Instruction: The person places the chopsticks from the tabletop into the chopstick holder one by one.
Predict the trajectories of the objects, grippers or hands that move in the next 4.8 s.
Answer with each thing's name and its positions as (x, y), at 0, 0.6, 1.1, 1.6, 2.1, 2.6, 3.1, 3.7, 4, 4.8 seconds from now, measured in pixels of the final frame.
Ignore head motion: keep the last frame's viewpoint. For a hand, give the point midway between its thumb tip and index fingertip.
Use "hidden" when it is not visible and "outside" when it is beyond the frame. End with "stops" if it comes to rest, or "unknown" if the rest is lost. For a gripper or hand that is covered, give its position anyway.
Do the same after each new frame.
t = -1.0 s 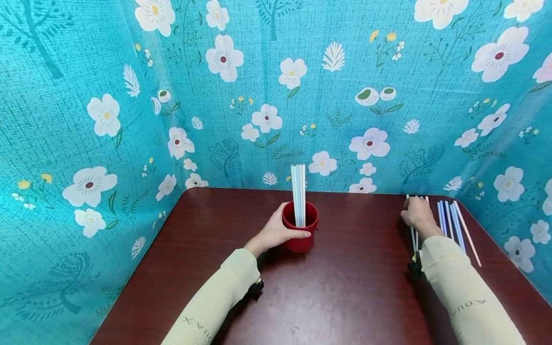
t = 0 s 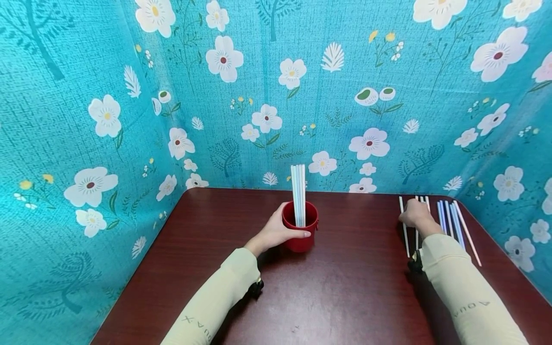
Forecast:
pale green chopstick: (405, 227) (405, 228) (405, 230) (402, 229) (400, 229) (391, 224) (379, 205) (361, 187) (354, 178) (338, 170)

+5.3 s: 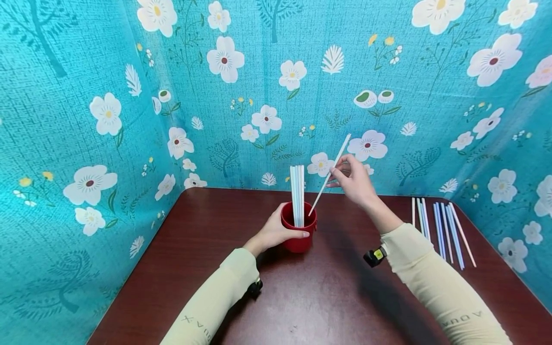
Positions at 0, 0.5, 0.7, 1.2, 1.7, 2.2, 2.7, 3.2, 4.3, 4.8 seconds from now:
pale green chopstick: (329, 174) (321, 183) (320, 185) (317, 188) (311, 192) (307, 194) (304, 196) stops
right hand: (337, 168) (328, 176) (328, 177) (323, 181) (318, 185) (311, 191) (308, 195) (306, 198) (350, 186) (386, 190)

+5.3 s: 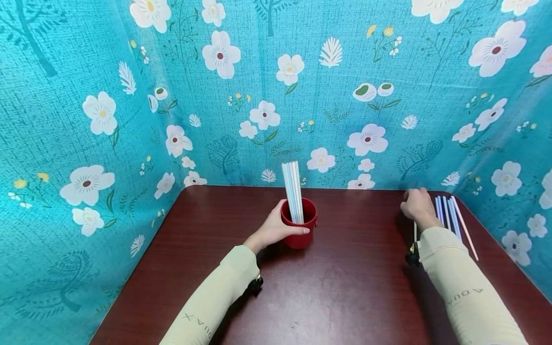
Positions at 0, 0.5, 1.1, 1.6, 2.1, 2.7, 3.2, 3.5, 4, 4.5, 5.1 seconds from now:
pale pink chopstick: (415, 224) (413, 222) (409, 222) (407, 221) (396, 218) (382, 215) (376, 218) (375, 220) (375, 220) (376, 220) (372, 212)
right hand: (411, 201) (416, 213) (412, 215) (411, 212) unknown

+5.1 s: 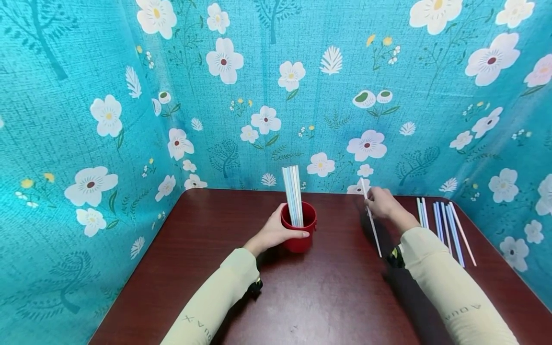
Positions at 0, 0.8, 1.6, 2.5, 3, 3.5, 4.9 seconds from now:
pale pink chopstick: (371, 217) (362, 195) (340, 168) (322, 180) (318, 187) (316, 191) (311, 194)
right hand: (372, 201) (367, 178) (348, 155) (330, 168) (325, 177) (322, 182) (316, 189)

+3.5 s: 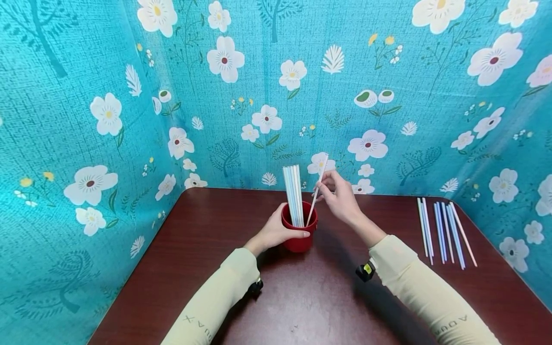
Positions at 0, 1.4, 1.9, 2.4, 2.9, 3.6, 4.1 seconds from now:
pale pink chopstick: (317, 191) (312, 194) (307, 195) stops
right hand: (323, 182) (317, 188) (311, 191) (308, 191) (326, 187) (373, 182) (404, 198)

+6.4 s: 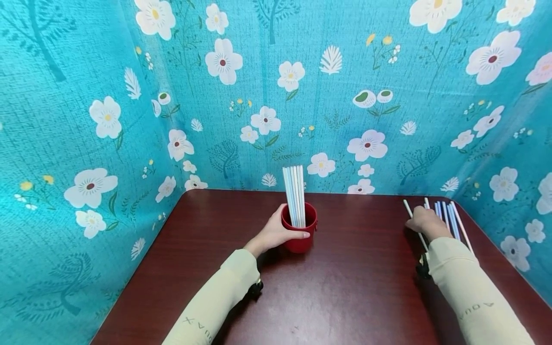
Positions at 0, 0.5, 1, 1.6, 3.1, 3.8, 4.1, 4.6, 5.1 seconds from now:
pale green chopstick: hidden hidden (397, 223) (387, 226) (380, 241) (373, 220) (367, 208) (346, 187) (339, 173)

